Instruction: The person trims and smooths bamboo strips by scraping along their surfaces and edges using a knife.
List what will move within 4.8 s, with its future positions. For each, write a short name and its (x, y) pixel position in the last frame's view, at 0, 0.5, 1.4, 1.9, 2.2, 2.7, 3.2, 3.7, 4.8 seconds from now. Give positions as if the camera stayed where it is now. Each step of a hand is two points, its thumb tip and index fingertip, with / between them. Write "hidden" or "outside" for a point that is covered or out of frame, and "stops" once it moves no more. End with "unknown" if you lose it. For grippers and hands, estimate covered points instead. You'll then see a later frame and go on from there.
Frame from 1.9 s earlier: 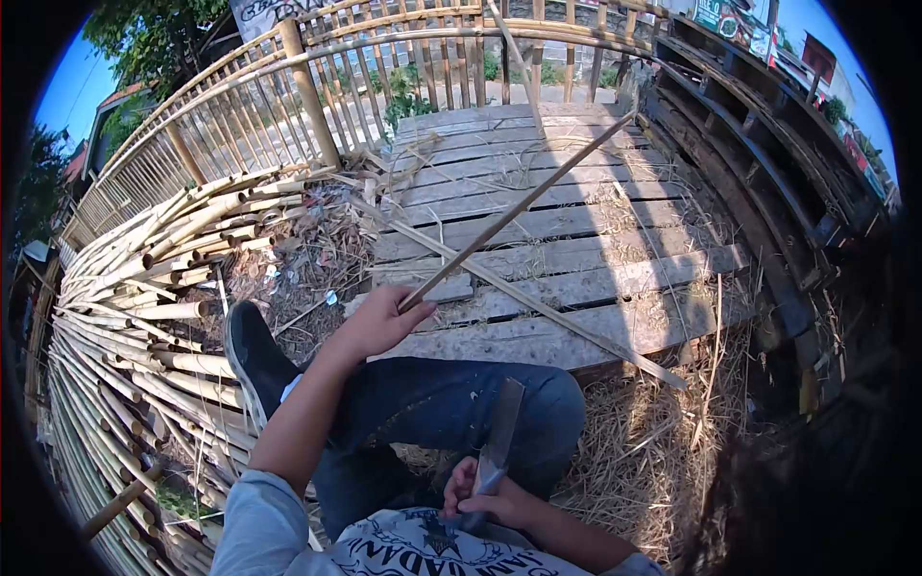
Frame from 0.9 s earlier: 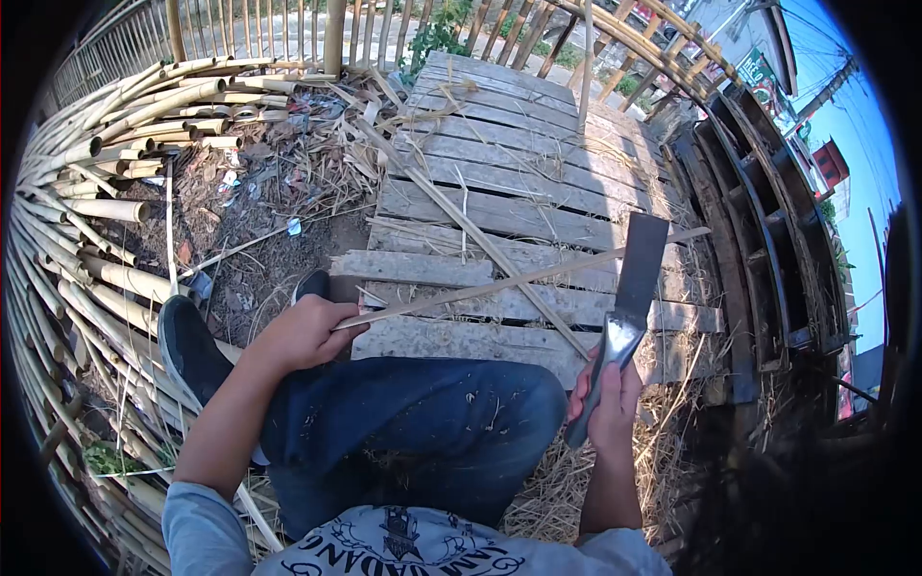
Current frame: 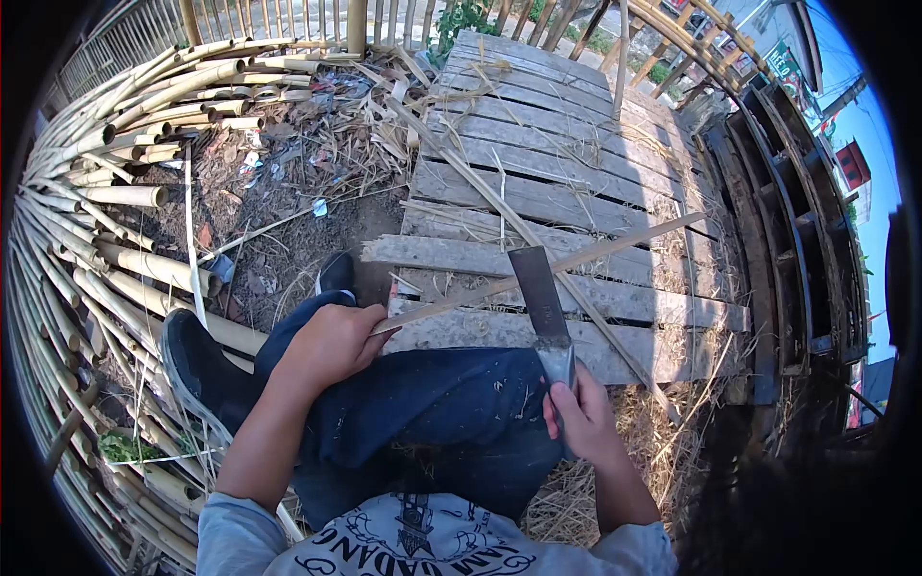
flat bamboo strip: (539, 272) (529, 247) (489, 243) (489, 198) (475, 209) (432, 197) (452, 206) (400, 279) (492, 370)
knife with metal handle: (553, 346) (528, 341) (547, 317) (489, 313) (522, 283) (514, 274) (522, 290) (544, 395) (625, 387)
left hand: (389, 332)/(381, 324) (396, 326)/(384, 321) (381, 333)/(377, 324) (385, 316)/(392, 340) (403, 296)/(420, 345) (431, 261)/(462, 294) (463, 293)/(486, 297) (322, 266)/(360, 197) (440, 429)/(432, 469)
right hand: (575, 373)/(562, 378) (560, 364)/(548, 363) (536, 360)/(524, 359) (493, 357)/(489, 363) (489, 333)/(495, 333) (456, 337)/(483, 314) (454, 363)/(485, 324) (492, 458)/(512, 426) (626, 405)/(644, 393)

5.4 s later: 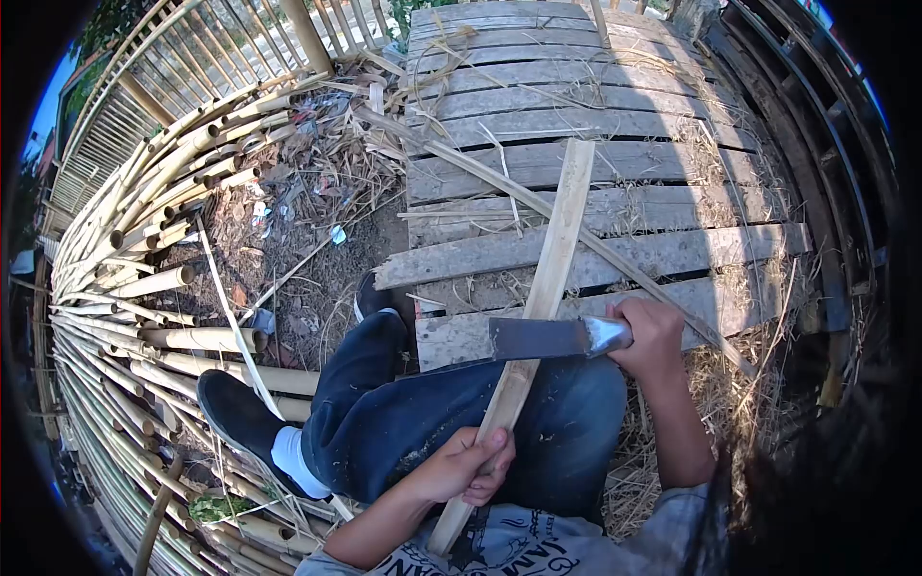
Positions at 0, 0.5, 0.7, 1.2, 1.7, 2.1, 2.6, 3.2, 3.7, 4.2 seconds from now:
flat bamboo strip: (524, 360) (530, 375) (520, 396) (510, 415) (508, 418) (510, 414) (499, 406) (536, 394) stops
knife with metal handle: (588, 337) (621, 300) (592, 346) (600, 343) (602, 332) (633, 292) (606, 332) (632, 334) (612, 365) (608, 365)
left hand: (500, 429)/(495, 466) (503, 444)/(494, 478) (496, 450)/(488, 484) (490, 453)/(481, 487) (484, 464)/(475, 494) (480, 465)/(473, 496) (464, 459)/(462, 501) (486, 486)/(477, 492) stops
right hand: (606, 328)/(621, 318) (631, 321)/(642, 307) (623, 339)/(631, 325) (624, 323)/(634, 316) (614, 324)/(625, 315) (634, 303)/(645, 294) (603, 340)/(618, 331) (631, 368)/(644, 358) (629, 378)/(640, 360) (616, 378)/(629, 361)

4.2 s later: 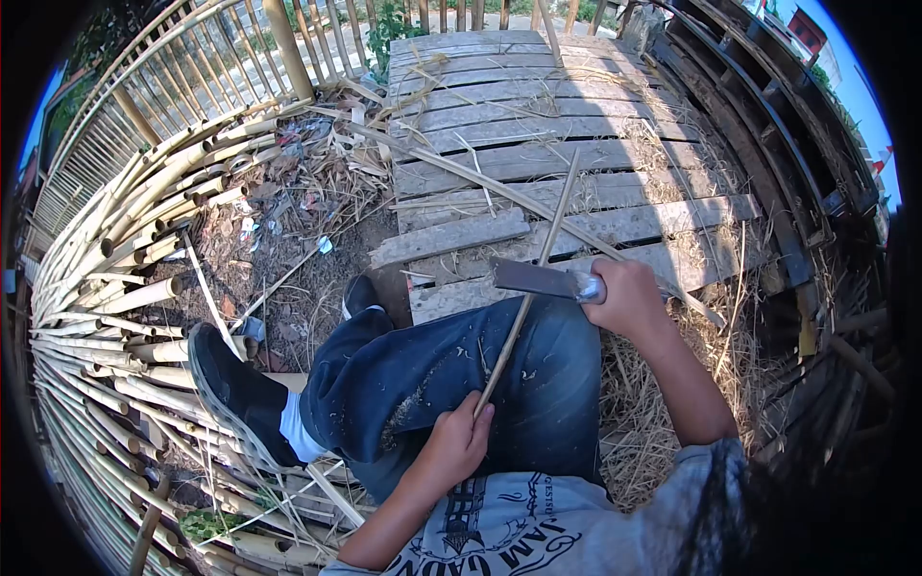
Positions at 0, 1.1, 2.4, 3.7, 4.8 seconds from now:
flat bamboo strip: (519, 317) (532, 324) (495, 402) (461, 370) (455, 382)
knife with metal handle: (578, 285) (612, 264) (588, 359) (502, 354) (493, 348)
left hand: (489, 405)/(484, 414) (493, 437)/(485, 454) (458, 504)/(453, 516) (442, 453)/(437, 469) (445, 441)/(436, 466)
right hand: (587, 293)/(595, 280) (626, 287)/(635, 273) (601, 373)/(613, 366) (523, 366)/(531, 357) (516, 345)/(498, 280)

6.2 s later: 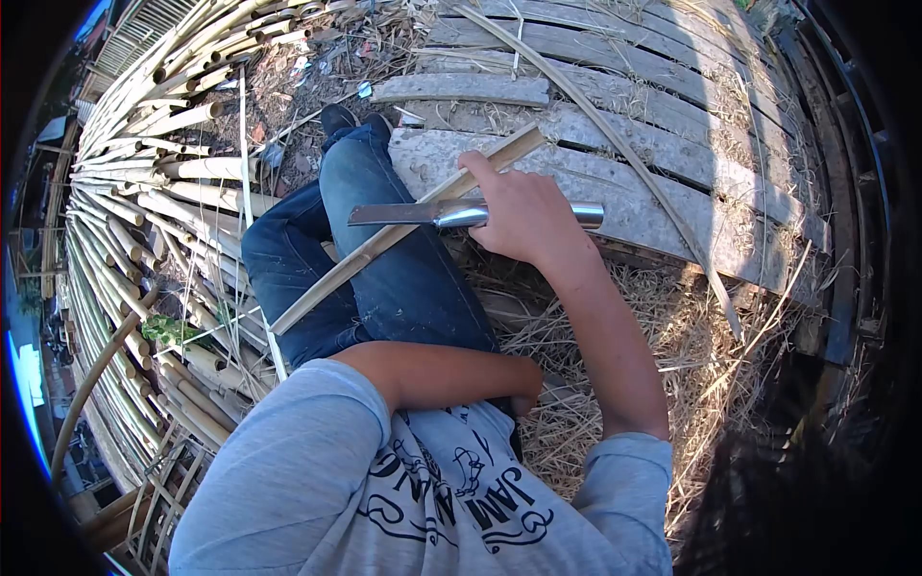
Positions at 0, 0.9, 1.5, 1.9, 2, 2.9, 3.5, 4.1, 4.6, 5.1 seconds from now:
flat bamboo strip: (399, 230) (379, 228) (405, 207) (396, 212) (403, 203) stops
knife with metal handle: (439, 215) (438, 207) (463, 190) (461, 203) (480, 172) (477, 157) (460, 159) (454, 164) (477, 130) (492, 119)
left hand: (515, 412)/(515, 401) (325, 265)/(312, 269) (357, 271)/(356, 298) (355, 270)/(353, 288) (357, 272)/(356, 286) (354, 279)/(353, 290) stops
right hand: (485, 226)/(470, 165) (464, 208)/(455, 156) (491, 208)/(500, 197) (477, 222)/(491, 212) (490, 198)/(504, 190) (496, 176)/(509, 169) (486, 179)/(498, 166) (479, 182)/(488, 171) (494, 156)/(506, 146) (513, 138)/(526, 130)

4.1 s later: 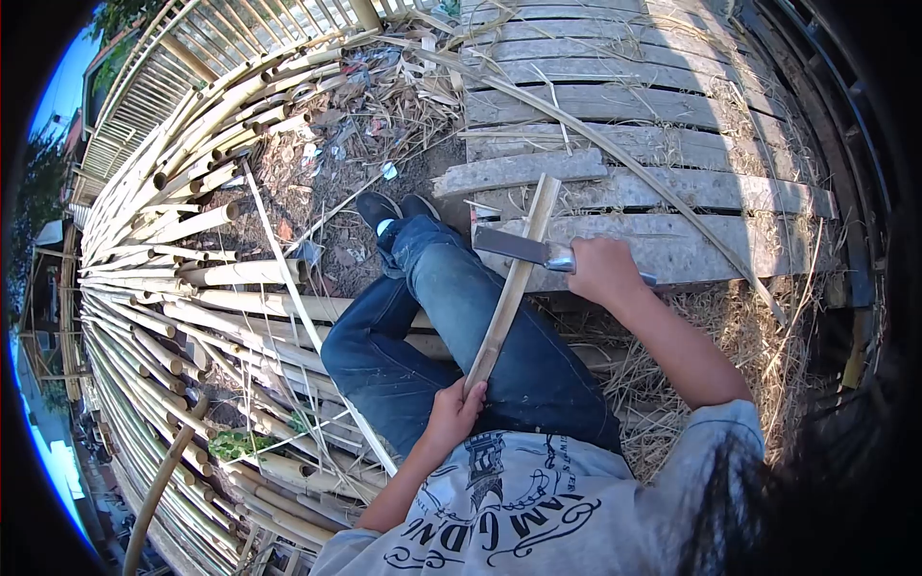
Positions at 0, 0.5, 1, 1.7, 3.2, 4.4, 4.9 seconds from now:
flat bamboo strip: (507, 305) (509, 304) (510, 301) (506, 304) (482, 311) (487, 299) (487, 299)
knife with metal handle: (552, 256) (564, 220) (572, 205) (565, 213) (538, 280) (578, 181) (558, 250)
left hand: (484, 383)/(484, 391) (484, 383)/(483, 393) (484, 382)/(484, 392) (475, 386)/(478, 401) (465, 375)/(464, 400) stops
right hand: (580, 270)/(583, 257) (586, 243)/(592, 230) (596, 221)/(603, 211) (588, 239)/(602, 226) (572, 292)/(574, 275) (592, 210)/(601, 203) (546, 274)/(557, 274)

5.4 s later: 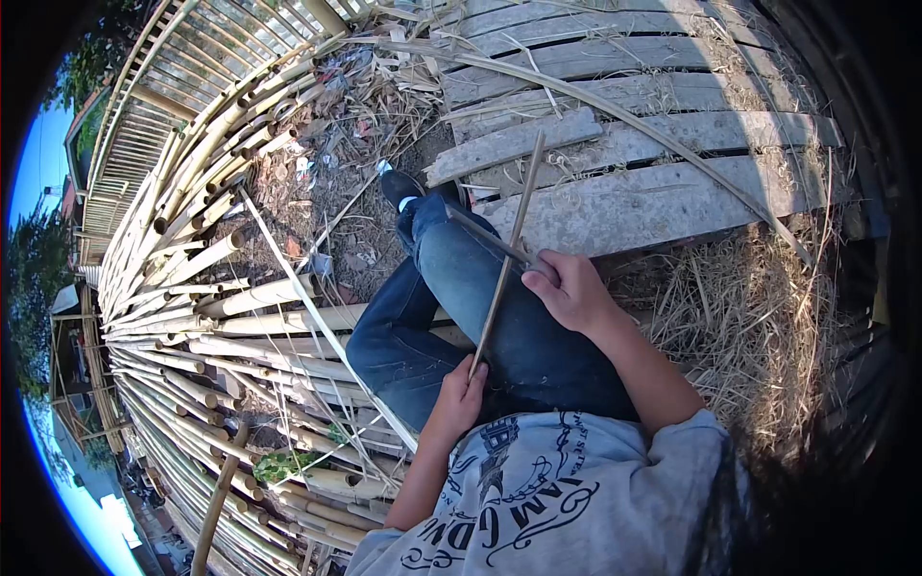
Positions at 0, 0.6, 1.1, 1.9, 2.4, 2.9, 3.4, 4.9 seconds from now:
flat bamboo strip: (504, 276) (499, 283) (499, 286) (489, 321) (474, 372) (470, 360) (507, 293) (469, 348)
knife with metal handle: (527, 261) (548, 242) (523, 308) (517, 311) (521, 296) (538, 308) (522, 312) (538, 323)
left hand: (484, 365)/(480, 374) (486, 374)/(483, 383) (487, 372)/(485, 379) (470, 407)/(467, 413) (453, 461)/(449, 464) (455, 451)/(459, 453) (482, 390)/(482, 396) (454, 427)/(466, 446)
right hand: (521, 277)/(550, 285) (539, 271)/(580, 247) (517, 335)/(555, 301) (505, 333)/(544, 305) (502, 321)/(541, 301) (515, 336)/(553, 307) (509, 338)/(551, 310) (523, 350)/(555, 315)

